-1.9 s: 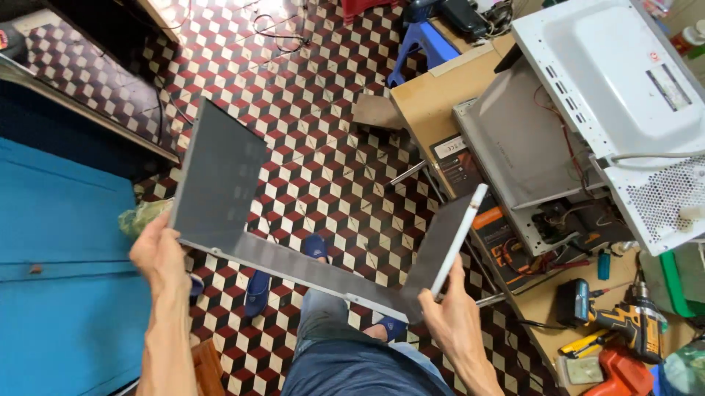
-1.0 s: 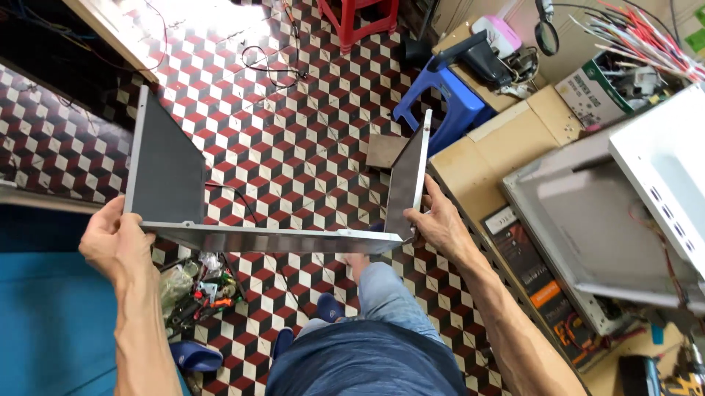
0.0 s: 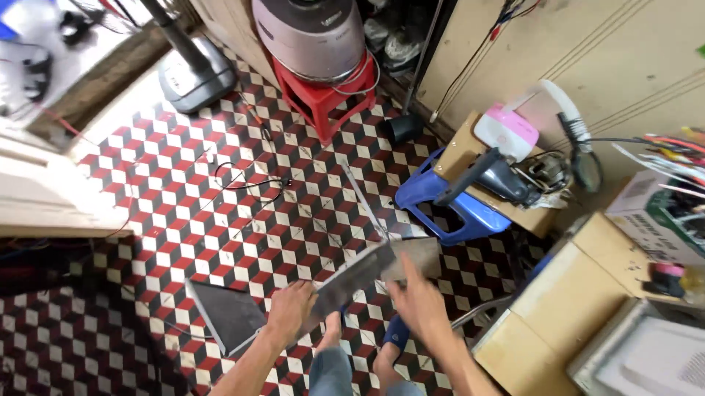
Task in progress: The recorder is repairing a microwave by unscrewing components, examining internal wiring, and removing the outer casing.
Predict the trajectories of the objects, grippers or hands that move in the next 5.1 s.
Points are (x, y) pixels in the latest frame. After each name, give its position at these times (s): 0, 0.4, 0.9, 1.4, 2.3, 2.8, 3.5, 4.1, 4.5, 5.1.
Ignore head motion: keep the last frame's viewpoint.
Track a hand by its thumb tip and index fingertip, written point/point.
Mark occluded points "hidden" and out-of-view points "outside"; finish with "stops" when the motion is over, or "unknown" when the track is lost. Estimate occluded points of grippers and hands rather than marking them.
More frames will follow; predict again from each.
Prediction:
dark gray U-shaped microwave casing: (331, 291) (310, 236) (317, 230) (348, 211) stops
left hand: (316, 295)/(312, 292) (304, 232)/(306, 235) (317, 235)/(314, 227) (400, 273)/(392, 283) outside outside outside outside outside outside
right hand: (389, 284)/(406, 253) (356, 313)/(374, 296) (364, 316)/(373, 305) (428, 351)/(433, 341) outside outside outside outside outside outside

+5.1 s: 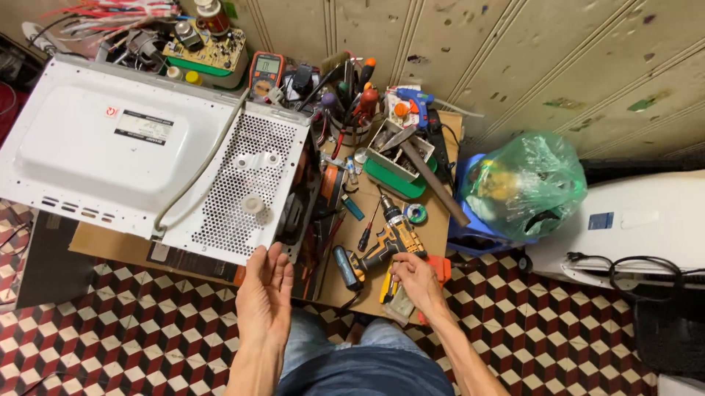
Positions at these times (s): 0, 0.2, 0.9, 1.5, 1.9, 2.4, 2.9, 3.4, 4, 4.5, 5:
blue-handled pliers: hidden hidden hidden hidden hidden hidden hidden hidden hidden (370, 95) (420, 44)
small red-handled cutters: (338, 143) (338, 143) (338, 143) (338, 143) (338, 143) (338, 143) (330, 140) (331, 125) (349, 164) (365, 198) (365, 198)
left hand: (259, 250)/(267, 248) (254, 256)/(262, 251) (220, 259)/(251, 245) (244, 257)/(249, 252) (309, 245)/(318, 245) (261, 136)/(248, 101) (259, 130)/(251, 104) (264, 160)/(261, 135) (352, 179)/(351, 154) (362, 226)/(360, 207) (358, 214)/(362, 203)
right hand: (399, 264)/(395, 257) (407, 250)/(403, 242) (386, 259)/(383, 251) (366, 266)/(359, 259) (408, 192)/(398, 198) (362, 136)/(365, 127) (332, 142)/(337, 142) (325, 127)/(325, 133) (355, 213)/(355, 216) (379, 104)/(369, 90) (425, 53)/(423, 36)

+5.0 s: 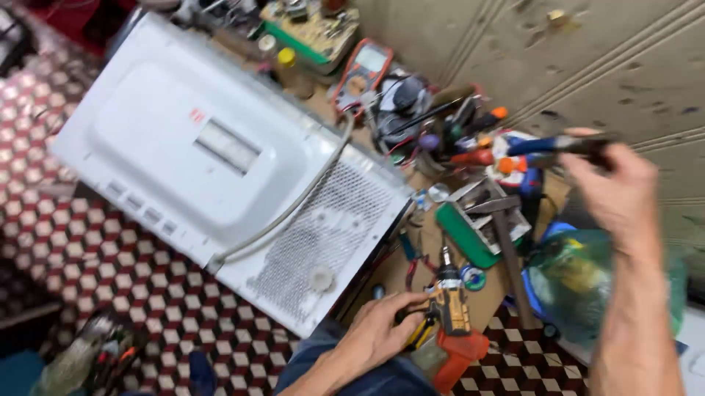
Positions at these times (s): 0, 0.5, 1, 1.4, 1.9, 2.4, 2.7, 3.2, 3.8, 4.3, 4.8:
blue-handled pliers: (562, 145) (391, 337) (344, 311) (337, 314) (337, 304) (329, 299) (329, 300) (325, 297) (328, 296) (331, 298) (334, 298)
left hand: (418, 318)/(423, 299) (279, 353)/(279, 318) (293, 324)/(294, 310) (297, 333)/(298, 317) (300, 326)/(302, 311) (297, 326)/(299, 313) (296, 326)/(299, 310) (300, 330)/(302, 308) (294, 331)/(302, 309) stops
right hand: (566, 160)/(570, 137) (381, 353)/(369, 331) (342, 333)/(339, 302) (329, 328)/(325, 296) (326, 312)/(327, 288) (320, 308)/(319, 289) (320, 311)/(321, 290) (312, 310)/(307, 287) (315, 309)/(312, 282) (319, 311)/(314, 288) (326, 309)/(321, 286)

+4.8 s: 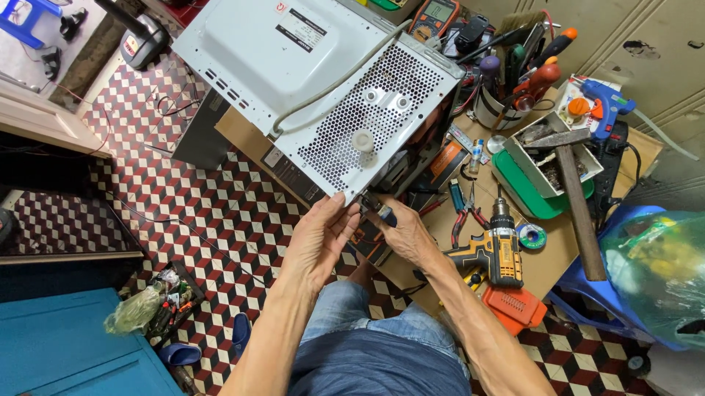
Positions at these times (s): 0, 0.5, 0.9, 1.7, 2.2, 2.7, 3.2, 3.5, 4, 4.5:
blue-handled pliers: (379, 210) (379, 206) (382, 211) (382, 232) (351, 249) (340, 249) (340, 252) (355, 247) (362, 240) (365, 242)
left hand: (336, 196)/(344, 194) (338, 195)/(347, 196) (340, 198)/(351, 201) (363, 203)/(361, 204) (341, 203)/(337, 218) (323, 202)/(319, 213) (324, 203)/(332, 218) (324, 202)/(330, 217) (328, 202)/(331, 213) (326, 198)/(332, 206)
right hand: (370, 218)/(369, 197) (371, 215)/(376, 196) (368, 218)/(373, 197) (362, 233)/(365, 218) (329, 247)/(326, 246) (318, 245)/(317, 239) (326, 251)/(323, 254) (336, 249)/(341, 246) (337, 243)/(343, 239) (343, 245)/(353, 248)

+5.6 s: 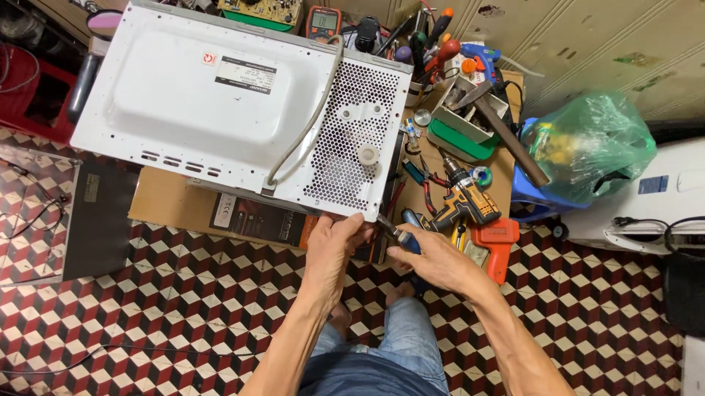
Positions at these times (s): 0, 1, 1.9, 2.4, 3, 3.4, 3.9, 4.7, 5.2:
blue-handled pliers: (401, 238) (410, 227) (413, 222) (412, 223) (418, 224) (415, 228) (416, 227) (410, 229) (411, 229)
left hand: (355, 215)/(356, 209) (364, 220)/(358, 213) (374, 221)/(366, 209) (368, 222)/(366, 211) (344, 209)/(365, 202) (348, 212)/(369, 208) (344, 216)/(370, 213) stops
right hand: (389, 251)/(395, 247) (411, 243)/(416, 235) (410, 240)/(419, 215) (406, 245)/(420, 238) (413, 246)/(411, 239) (416, 247)/(402, 229) (417, 247)/(401, 231) (408, 245)/(389, 223) (414, 245)/(393, 215)

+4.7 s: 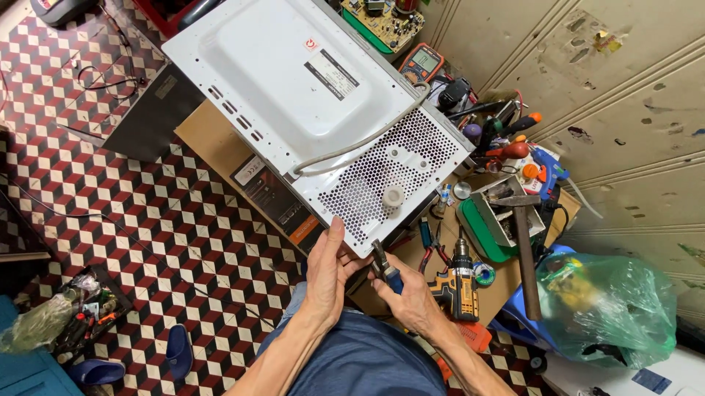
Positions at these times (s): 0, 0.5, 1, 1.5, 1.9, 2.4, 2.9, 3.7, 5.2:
blue-handled pliers: (387, 271) (387, 271) (393, 266) (402, 283) (382, 286) (385, 285) (384, 286) (383, 284) (458, 306)
left hand: (333, 223)/(356, 224) (334, 220)/(357, 225) (359, 237)/(355, 228) (363, 237)/(362, 235) (345, 224)/(354, 238) (350, 227)/(358, 237) (355, 228)/(358, 242) (359, 227)/(367, 237) (373, 249)/(371, 234)
right hand: (376, 283)/(372, 254) (381, 287)/(379, 249) (396, 284)/(394, 255) (400, 302)/(404, 295) (376, 299)/(384, 275) (370, 298)/(386, 271) (366, 295)/(381, 285) (365, 289)/(372, 306) (446, 326)/(428, 320)

